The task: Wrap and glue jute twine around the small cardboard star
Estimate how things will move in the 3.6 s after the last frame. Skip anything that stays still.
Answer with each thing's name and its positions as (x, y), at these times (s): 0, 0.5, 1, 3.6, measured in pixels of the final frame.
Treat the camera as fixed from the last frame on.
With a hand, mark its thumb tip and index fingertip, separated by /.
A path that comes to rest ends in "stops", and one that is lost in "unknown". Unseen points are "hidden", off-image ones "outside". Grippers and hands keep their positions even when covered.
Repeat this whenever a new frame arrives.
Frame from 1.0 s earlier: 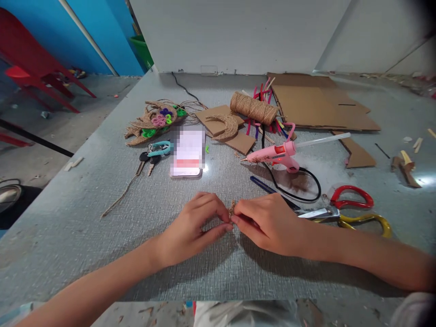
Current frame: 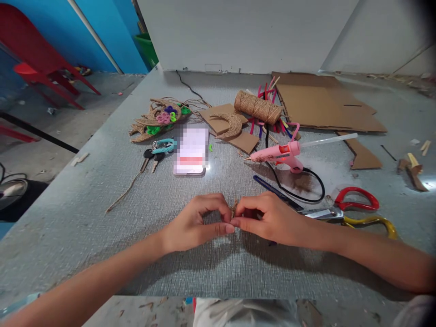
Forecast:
spool of jute twine: (258, 107) (258, 107) (258, 107) outside
left hand: (235, 226)/(228, 228) (228, 211)/(229, 224) (237, 215)/(231, 218) (198, 169)/(207, 165)
right hand: (232, 224)/(239, 226) (230, 221)/(237, 224) (237, 211)/(246, 212) outside

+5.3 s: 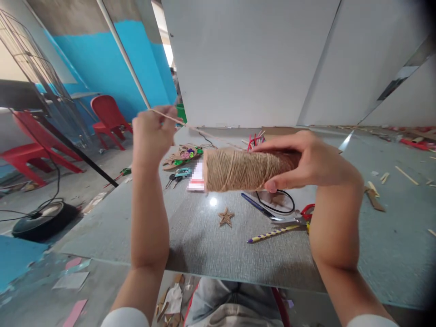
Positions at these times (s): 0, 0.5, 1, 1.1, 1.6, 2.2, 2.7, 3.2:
spool of jute twine: (251, 170) (268, 105) (254, 167) (251, 175) (251, 170) (270, 119) (284, 133) (302, 164)
right hand: (263, 189)/(250, 157) (275, 115)/(275, 111) (283, 180)/(262, 146) (273, 187)/(251, 143) (262, 146)/(256, 109) (282, 108)/(283, 107) (290, 116)/(294, 119) (310, 154)/(312, 156)

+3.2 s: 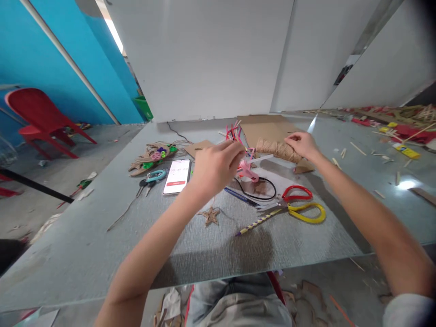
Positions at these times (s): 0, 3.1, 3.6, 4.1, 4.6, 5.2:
spool of jute twine: (279, 150) (274, 163) stops
red and yellow handled scissors: (286, 205) (241, 213) (228, 195) (227, 193) (227, 192) (226, 190)
left hand: (239, 153)/(242, 156) (199, 175)/(204, 147) (157, 155)/(186, 120) (192, 166)/(220, 166) (200, 172)/(221, 168) (197, 169)/(220, 172)
right hand: (285, 140)/(287, 142) (236, 227)/(235, 210) (224, 214)/(231, 210) unknown

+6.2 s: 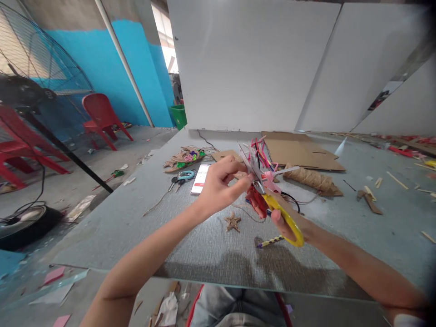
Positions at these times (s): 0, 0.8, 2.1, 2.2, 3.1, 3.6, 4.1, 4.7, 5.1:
red and yellow handled scissors: (264, 193) (263, 192) (341, 164) (328, 169) (309, 199) stops
short piece of jute twine: (247, 212) (245, 210) (179, 207) (178, 205) (214, 216) (225, 212) (231, 226) (232, 230) (229, 224)
left hand: (251, 174)/(248, 180) (240, 173)/(246, 180) (208, 211)/(210, 213) (208, 212)/(209, 213) (230, 210)/(223, 212) (244, 203)/(235, 205) (237, 209)/(233, 217) (238, 215)/(234, 219) (238, 211)/(234, 213)
right hand: (267, 212)/(253, 205) (268, 206)/(249, 202) (332, 169)/(343, 171) (322, 178)/(332, 179) (297, 203)/(299, 199) (243, 209)/(249, 202) (246, 212)/(246, 211) (248, 216)/(243, 215) (247, 209)/(243, 209)

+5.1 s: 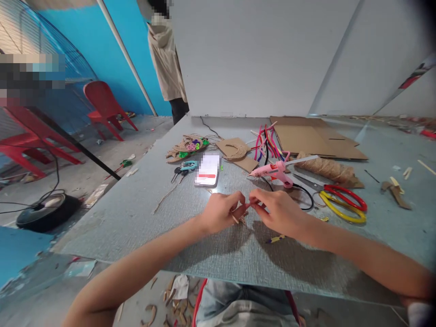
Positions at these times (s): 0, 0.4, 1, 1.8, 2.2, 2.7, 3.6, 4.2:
small twine-wrapped cardboard star: (240, 216) (240, 216) (240, 216) (240, 216) (240, 216) (240, 216) (241, 204) (241, 202)
pink hot glue gun: (273, 171) (273, 171) (273, 171) (273, 171) (273, 171) (273, 171) (272, 170) (270, 183)
short piece of jute twine: (236, 219) (228, 207) (231, 219) (226, 210) (231, 227) (248, 197) (282, 212) (273, 207)
left hand: (245, 205)/(241, 207) (248, 196)/(239, 202) (246, 206)/(239, 210) (244, 197)/(243, 204) (241, 221)/(248, 194) (240, 193)/(248, 169) (244, 220)/(231, 204) (233, 215)/(238, 205)
right hand: (256, 204)/(251, 204) (254, 201)/(250, 196) (247, 209)/(248, 200) (254, 199)/(247, 195) (242, 229)/(233, 205) (265, 200)/(259, 201) (277, 186)/(281, 176) (273, 196)/(271, 194)

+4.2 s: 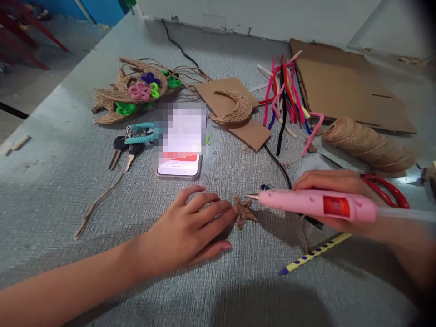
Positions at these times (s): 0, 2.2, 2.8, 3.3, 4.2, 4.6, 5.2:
small twine-wrapped cardboard star: (244, 212) (249, 217) (250, 218) (250, 218) (244, 222) stops
pink hot glue gun: (320, 204) (302, 159) (293, 160) stops
short piece of jute twine: (303, 232) (315, 213) (311, 221) outside (251, 216) (248, 217) hidden
left hand: (231, 240)/(238, 215) (228, 235)/(245, 220) (228, 238)/(245, 223) (230, 240)/(248, 225) (231, 243)/(241, 227) stops
right hand: (303, 210)/(299, 202) (285, 178)/(279, 167) (327, 220)/(315, 217) outside (253, 216)/(253, 217) (251, 216)/(254, 218) (250, 219)/(252, 219)

